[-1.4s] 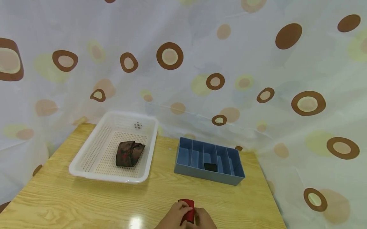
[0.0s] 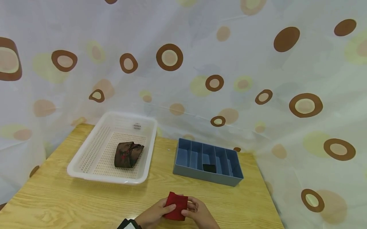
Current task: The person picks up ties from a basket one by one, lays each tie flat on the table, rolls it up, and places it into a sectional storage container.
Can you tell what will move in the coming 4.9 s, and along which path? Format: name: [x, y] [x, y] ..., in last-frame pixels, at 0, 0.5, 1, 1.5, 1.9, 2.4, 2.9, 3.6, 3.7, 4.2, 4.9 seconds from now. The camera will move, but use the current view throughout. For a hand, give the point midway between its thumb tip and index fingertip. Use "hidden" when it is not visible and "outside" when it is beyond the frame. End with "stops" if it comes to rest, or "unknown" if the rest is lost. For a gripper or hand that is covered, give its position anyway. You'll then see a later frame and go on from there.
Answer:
rolled red tie: [176, 206] [175, 202] [203, 178] [223, 161] [222, 167] [219, 170] stops
brown patterned tie: [128, 155] [128, 155] [128, 155] [128, 155] [128, 155] [128, 155] [133, 154] [131, 150] [131, 147] [167, 139] [189, 183]
left hand: [184, 197] [181, 191] [178, 195] [178, 197] [178, 197] [177, 197] [141, 152] [134, 155] [134, 148] [169, 142] [186, 172]

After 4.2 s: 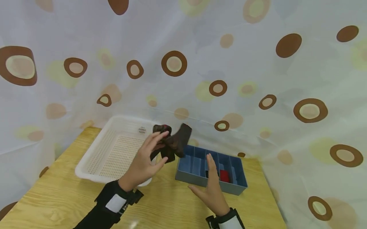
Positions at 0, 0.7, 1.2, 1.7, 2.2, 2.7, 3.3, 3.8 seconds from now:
brown patterned tie: [171, 142] [193, 186] [202, 192] [189, 211] [192, 194] [205, 195] [182, 189] [184, 187]
left hand: [173, 144] [190, 175] [158, 176] [178, 178] [181, 179] [164, 170] [186, 172] [193, 188]
right hand: [202, 168] [204, 171] [232, 179] [214, 208] [202, 189] [228, 195] [183, 180] [186, 171]

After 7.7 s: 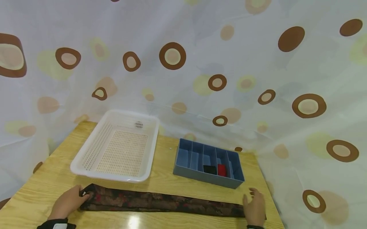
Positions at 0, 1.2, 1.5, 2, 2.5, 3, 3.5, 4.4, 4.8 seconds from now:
brown patterned tie: hidden [172, 203] [173, 203] [174, 204] [174, 203] [177, 204] [180, 204] [182, 204] [184, 205]

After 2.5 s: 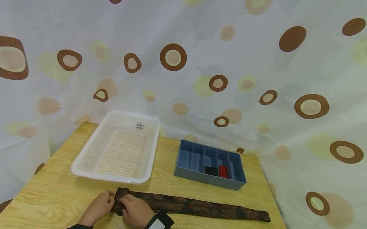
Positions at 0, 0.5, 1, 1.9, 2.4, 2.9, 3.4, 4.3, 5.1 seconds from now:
brown patterned tie: [175, 205] [178, 206] [181, 205] [183, 206] [185, 206] [187, 207] [192, 208] [197, 208] [207, 214]
left hand: [122, 193] [134, 194] [147, 198] [149, 195] [162, 200] [156, 196] [169, 201] [176, 198] [185, 203]
right hand: [127, 203] [138, 204] [146, 201] [152, 203] [159, 199] [163, 202] [173, 204] [184, 203] [189, 207]

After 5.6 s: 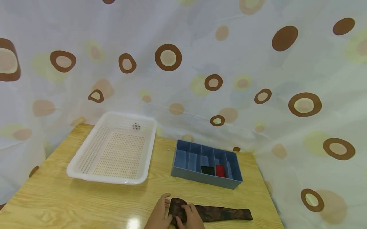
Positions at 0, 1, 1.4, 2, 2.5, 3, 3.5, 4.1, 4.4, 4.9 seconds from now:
brown patterned tie: [201, 212] [190, 204] [191, 203] [196, 205] [184, 204] [183, 202] [188, 202] [190, 205] [189, 203] [190, 202]
left hand: [178, 201] [180, 203] [178, 196] [184, 199] [179, 201] [184, 205] [193, 204] [189, 203] stops
right hand: [182, 207] [183, 207] [182, 207] [181, 205] [185, 205] [189, 204] [189, 200] [200, 203] [198, 201] [194, 201]

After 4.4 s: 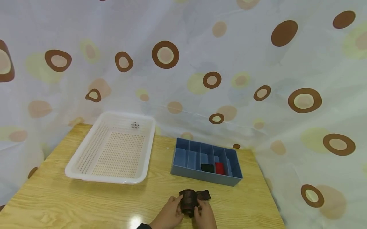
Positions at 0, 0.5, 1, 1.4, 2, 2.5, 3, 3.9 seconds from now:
brown patterned tie: [189, 202] [190, 200] [183, 201] [177, 196] [175, 189] [173, 190] [175, 191] [178, 179]
left hand: [188, 202] [187, 204] [185, 198] [179, 193] [179, 184] [178, 182] [176, 181] [182, 172]
right hand: [198, 199] [193, 199] [186, 196] [180, 192] [181, 183] [183, 180] [182, 179] [183, 170]

